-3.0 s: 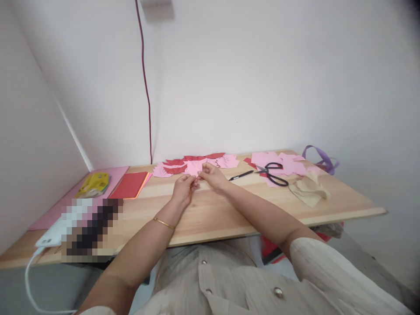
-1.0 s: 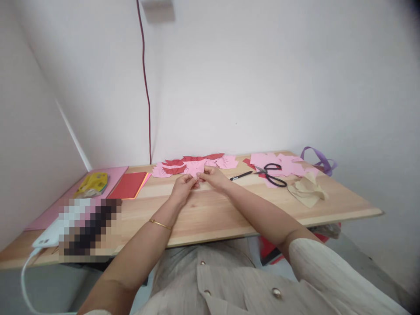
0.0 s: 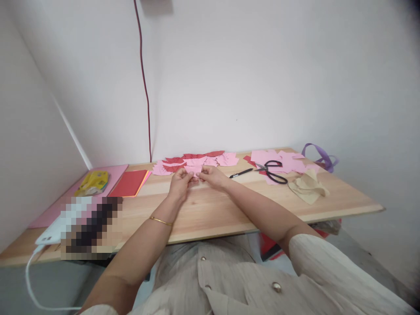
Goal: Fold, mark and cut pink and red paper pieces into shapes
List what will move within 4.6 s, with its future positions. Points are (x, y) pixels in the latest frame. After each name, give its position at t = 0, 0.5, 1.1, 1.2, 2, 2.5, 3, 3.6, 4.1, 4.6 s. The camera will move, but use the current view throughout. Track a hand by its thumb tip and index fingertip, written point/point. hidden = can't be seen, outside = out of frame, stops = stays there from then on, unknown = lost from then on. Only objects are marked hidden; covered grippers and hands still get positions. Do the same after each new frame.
small folded pink paper cutout: (194, 171) (194, 170) (194, 171) (193, 171) (192, 171) (195, 168) (195, 169) (197, 170) (195, 168) (200, 177)
left hand: (196, 172)/(190, 173) (195, 172)/(191, 172) (195, 170)/(191, 172) (195, 172)/(191, 173) (199, 173)/(196, 175) (198, 174)/(195, 175) (199, 175)/(195, 178) (200, 177)/(194, 180) (197, 175)/(192, 179) (199, 181)/(196, 184)
right hand: (196, 175)/(200, 177) (197, 173)/(201, 176) (197, 172)/(201, 175) (197, 172)/(202, 176) (196, 173)/(199, 175) (197, 169)/(204, 173) (196, 170)/(201, 174) (199, 164)/(204, 172) (198, 168)/(202, 175) (198, 175)/(204, 179)

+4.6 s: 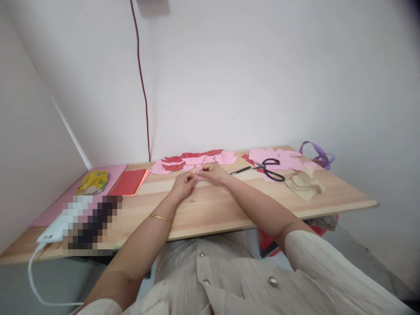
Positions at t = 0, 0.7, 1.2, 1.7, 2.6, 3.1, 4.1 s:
small folded pink paper cutout: (198, 175) (201, 176) (193, 166) (193, 166) (192, 164) (194, 168) (192, 171)
left hand: (197, 179)/(195, 182) (196, 178)/(194, 181) (196, 173)/(191, 176) (196, 173)/(191, 176) (193, 172)/(189, 172) (197, 173)/(194, 177) (198, 174)/(194, 178)
right hand: (196, 173)/(202, 177) (197, 168)/(203, 177) (195, 171)/(199, 173) (196, 171)/(197, 169) (196, 173)/(196, 166) (195, 173)/(196, 171) (196, 172)/(197, 172)

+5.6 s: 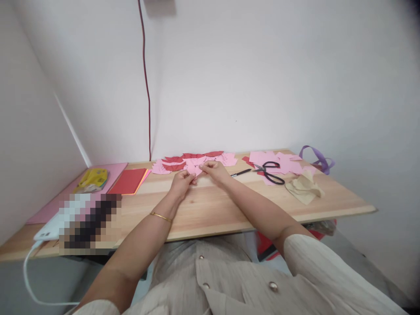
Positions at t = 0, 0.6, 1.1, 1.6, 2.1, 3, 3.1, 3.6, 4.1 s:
right hand: (201, 165)/(204, 171) (197, 169)/(201, 175) (198, 172)/(200, 174) (198, 173)/(200, 174) (198, 173)/(202, 174) (197, 176)/(195, 176) stops

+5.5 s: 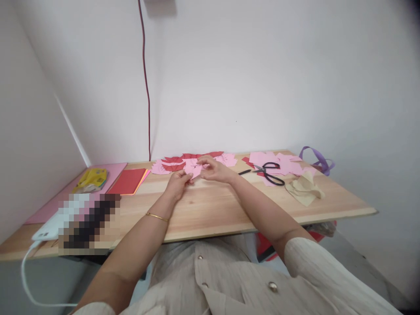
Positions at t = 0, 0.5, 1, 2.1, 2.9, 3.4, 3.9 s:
right hand: (202, 176)/(197, 165) (200, 178)/(199, 176) (201, 176)/(201, 175) (198, 175)/(200, 172) (198, 174)/(199, 169) stops

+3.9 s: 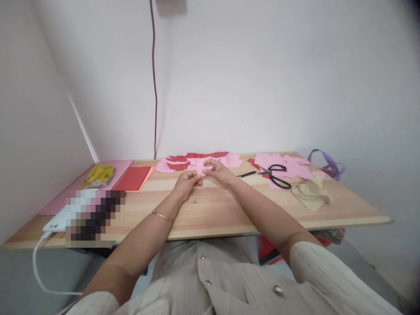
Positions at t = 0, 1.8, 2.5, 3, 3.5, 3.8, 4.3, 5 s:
right hand: (204, 171)/(204, 166) (205, 170)/(207, 169) (205, 170)/(204, 168) (205, 173)/(205, 170) (203, 170)/(211, 175) (205, 172)/(209, 175) (206, 171)/(213, 173) (204, 173)/(205, 171)

